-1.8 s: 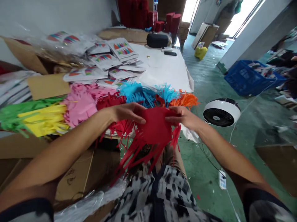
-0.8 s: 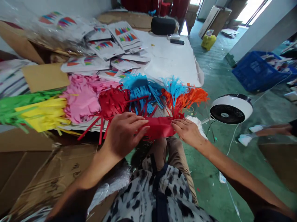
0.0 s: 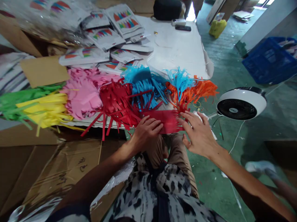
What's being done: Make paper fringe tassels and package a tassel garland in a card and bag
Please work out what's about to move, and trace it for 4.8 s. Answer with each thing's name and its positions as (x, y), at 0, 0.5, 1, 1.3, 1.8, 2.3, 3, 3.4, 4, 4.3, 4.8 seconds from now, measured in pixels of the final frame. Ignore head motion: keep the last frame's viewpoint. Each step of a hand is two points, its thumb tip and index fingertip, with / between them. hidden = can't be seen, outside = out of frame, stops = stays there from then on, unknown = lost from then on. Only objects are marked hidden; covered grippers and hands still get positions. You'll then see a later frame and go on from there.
red fringed tissue paper: (166, 121) (163, 119) (164, 117) (163, 116) (158, 115) (166, 115) (158, 114) (166, 115) (165, 114) stops
left hand: (159, 131)/(164, 126) (154, 123)/(155, 123) (157, 115)/(153, 117) (153, 114)/(152, 113) (144, 102)/(143, 99) (165, 128)/(166, 120) (131, 112)/(131, 114) (164, 123)/(165, 119) (158, 118)/(157, 119) (155, 113)/(153, 115) (155, 111)/(153, 111)
right hand: (183, 134)/(176, 120) (174, 126)/(174, 127) (173, 115)/(176, 118) (173, 115)/(176, 119) (172, 114)/(175, 117) (173, 113)/(176, 112) (176, 124)/(171, 121) (174, 122)/(171, 119) (172, 117)/(171, 117) (171, 113)/(174, 116) (170, 112)/(171, 111)

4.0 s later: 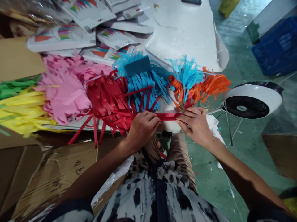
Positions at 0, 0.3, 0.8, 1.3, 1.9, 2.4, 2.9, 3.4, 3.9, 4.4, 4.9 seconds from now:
left hand: (160, 122)/(159, 122) (156, 116)/(154, 118) (156, 113)/(153, 113) (146, 123)/(154, 123) (163, 118)/(163, 118) (159, 112)/(155, 113) (159, 116)/(163, 117) (164, 114)/(164, 116) (162, 113)/(160, 112) (157, 110)/(157, 109) (163, 111)/(162, 117)
right hand: (176, 121)/(175, 120) (175, 115)/(178, 118) (174, 114)/(175, 112) (185, 125)/(175, 122) (175, 120)/(174, 119) (176, 114)/(178, 115) (181, 119)/(175, 117) (177, 119)/(174, 115) (175, 113)/(175, 115) (178, 114)/(174, 112) (171, 111)/(171, 117)

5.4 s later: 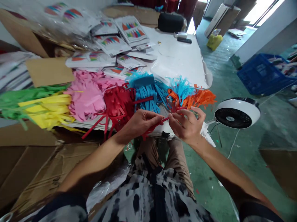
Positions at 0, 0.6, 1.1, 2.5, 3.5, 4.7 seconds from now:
red fringed tissue paper: (165, 120) (156, 138) (150, 134) (139, 128) (145, 128) (160, 129)
left hand: (165, 117)/(163, 126) (166, 127)/(164, 129) (160, 123)/(159, 122) (149, 108)/(149, 110) (156, 124)/(157, 124) (169, 129)/(169, 125)
right hand: (173, 121)/(166, 120) (165, 121)/(165, 125) (162, 120)/(161, 123) (173, 76)/(172, 77) (158, 122)/(158, 123) (170, 127)/(173, 130)

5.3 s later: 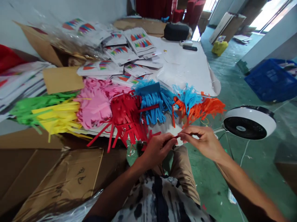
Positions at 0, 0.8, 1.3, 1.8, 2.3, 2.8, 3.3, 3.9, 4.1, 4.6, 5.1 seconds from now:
red fringed tissue paper: (166, 143) (184, 95) stops
red fringed tissue paper: hidden (128, 113) (129, 113) (121, 112) (122, 112) (120, 112) (104, 89) (64, 84) hidden (127, 85) (159, 110)
left hand: (177, 139)/(177, 146) (122, 107)/(120, 104) (117, 134)/(128, 125) (103, 107)/(103, 101) (113, 105)/(113, 107) (107, 94)/(108, 96) (73, 73)/(99, 84) (48, 16)/(77, 62) unknown
right hand: (179, 135)/(181, 141) (170, 109)/(174, 110) (124, 107)/(127, 102) (123, 101)/(126, 103) (121, 101)/(120, 95) (117, 98)/(116, 99) (98, 65)/(101, 71) unknown

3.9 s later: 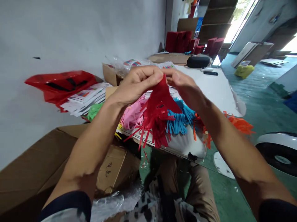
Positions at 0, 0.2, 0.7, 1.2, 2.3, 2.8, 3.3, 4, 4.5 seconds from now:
red fringed tissue paper: (161, 97) (173, 93) (180, 99) (192, 117) (202, 123) (189, 137) (192, 142) (187, 141) (186, 143)
left hand: (161, 75)/(156, 88) (172, 66)/(163, 81) (176, 76)/(180, 78) (191, 98)/(182, 103) (173, 123)/(173, 124) (191, 162)/(197, 143) (189, 156)/(192, 153) (181, 142)/(180, 143) (181, 139)/(178, 140)
right hand: (171, 75)/(157, 73) (179, 78)/(163, 72) (188, 91)/(185, 93) (200, 111)/(199, 105) (226, 126)/(224, 128) (202, 143)/(200, 148) (205, 161)/(195, 152) (195, 145)/(196, 146) (195, 141)/(196, 143)

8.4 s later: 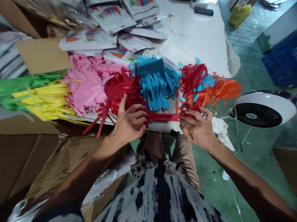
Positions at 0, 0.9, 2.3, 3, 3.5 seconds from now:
red fringed tissue paper: (163, 117) (167, 116) (167, 115) (167, 116) (171, 116)
left hand: (147, 122)/(151, 122) (161, 116)/(158, 117) (161, 115)/(161, 116) (160, 117)/(162, 115) (164, 117)/(164, 118)
right hand: (184, 124)/(177, 122) (175, 116)/(174, 119) (178, 122)/(170, 118) (172, 126)/(167, 119) (176, 119)/(175, 119)

